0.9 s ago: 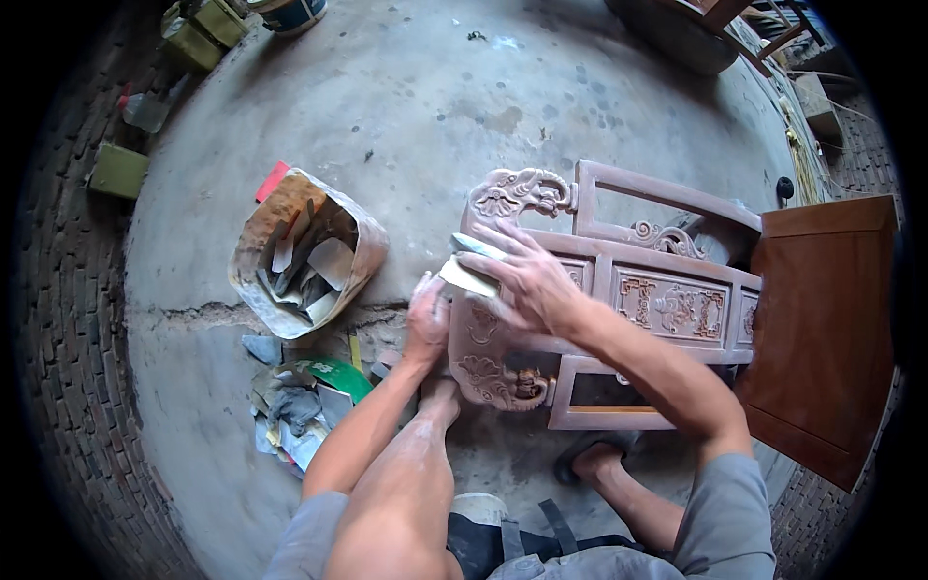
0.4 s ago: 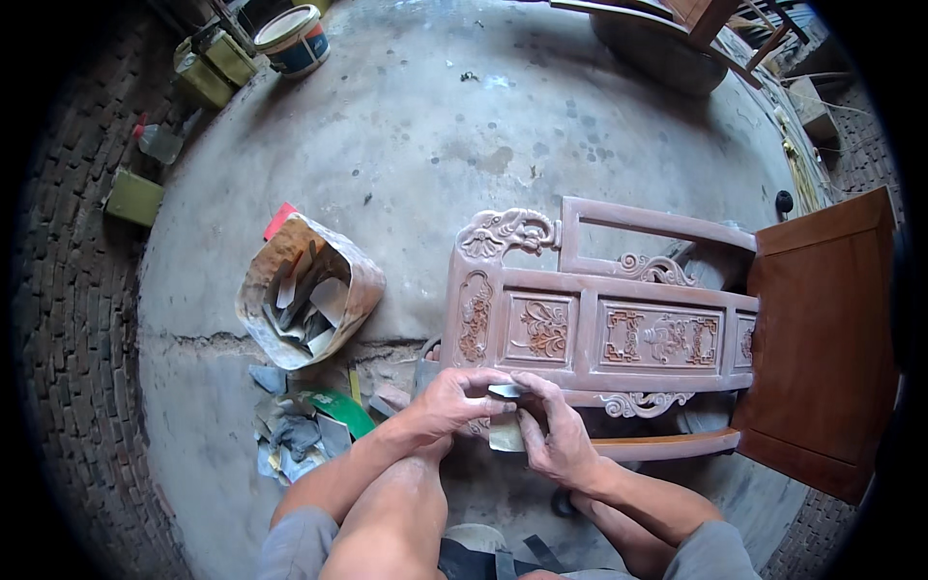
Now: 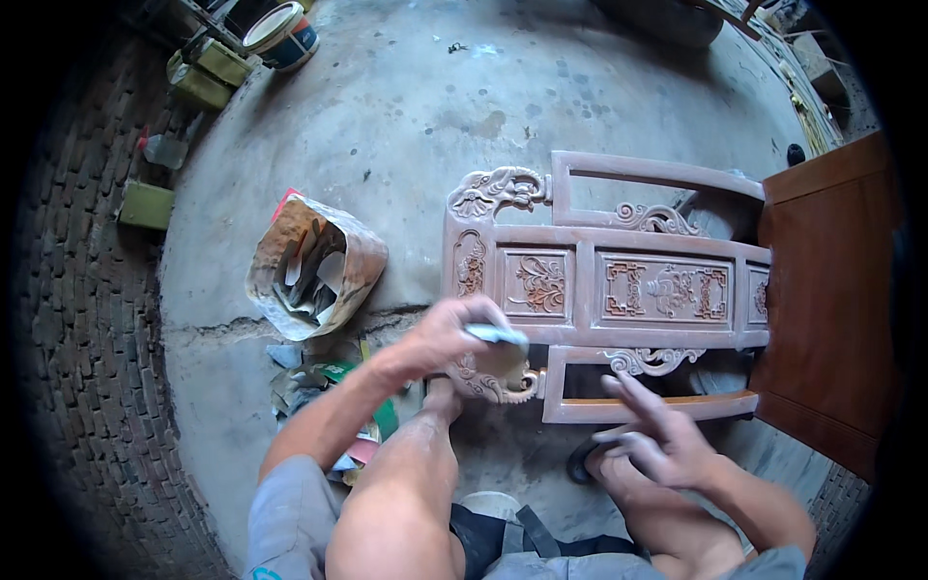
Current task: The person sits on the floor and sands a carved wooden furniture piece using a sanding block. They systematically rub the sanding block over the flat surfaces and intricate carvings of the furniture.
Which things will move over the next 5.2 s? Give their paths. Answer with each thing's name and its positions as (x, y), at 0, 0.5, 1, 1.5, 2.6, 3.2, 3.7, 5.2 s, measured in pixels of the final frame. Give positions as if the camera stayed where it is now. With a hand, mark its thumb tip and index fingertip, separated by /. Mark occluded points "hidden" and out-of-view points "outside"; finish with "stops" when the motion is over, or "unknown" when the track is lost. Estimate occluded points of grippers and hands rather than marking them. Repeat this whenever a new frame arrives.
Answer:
folded pale green sandpaper pad: (499, 351) (433, 218) (437, 217) (448, 193) (470, 269) (475, 261) (474, 314) (601, 400)
left hand: (490, 348)/(505, 333) (428, 196)/(427, 202) (449, 193)/(447, 194) (455, 183)/(449, 179) (487, 232)/(473, 228) (485, 224)/(475, 225) (487, 284)/(478, 284) (600, 361)/(610, 345)
right hand: (628, 437)/(618, 376) (604, 433)/(596, 430) (605, 426)/(597, 421) (605, 427)/(597, 420) (612, 431)/(606, 420) (609, 433)/(603, 420) (608, 439)/(602, 425) (613, 393)/(607, 394)

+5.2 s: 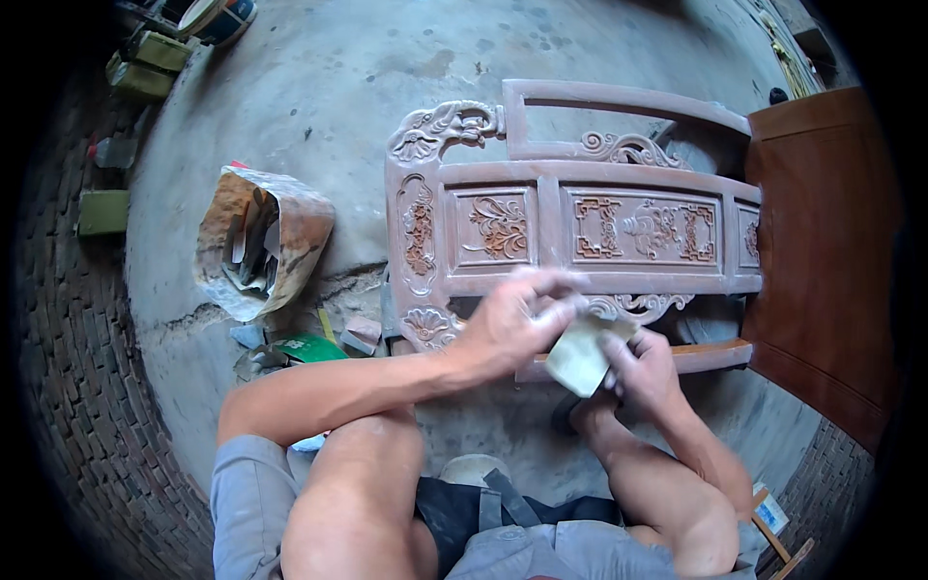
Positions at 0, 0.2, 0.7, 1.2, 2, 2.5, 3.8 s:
folded pale green sandpaper pad: (583, 352) (574, 360) (549, 362) (415, 262) (444, 267) (488, 270) (316, 335)
left hand: (577, 310)/(588, 290) (569, 316)/(577, 313) (543, 397)/(584, 326) (433, 271)/(452, 229) (444, 270)/(471, 234) (461, 272)/(498, 233) (327, 337)/(325, 319)
right hand: (596, 344)/(589, 345) (587, 344)/(577, 336) (562, 350)/(555, 374) (583, 402)/(584, 402) (594, 369)/(597, 365) (591, 365)/(594, 360) (606, 354)/(606, 346)

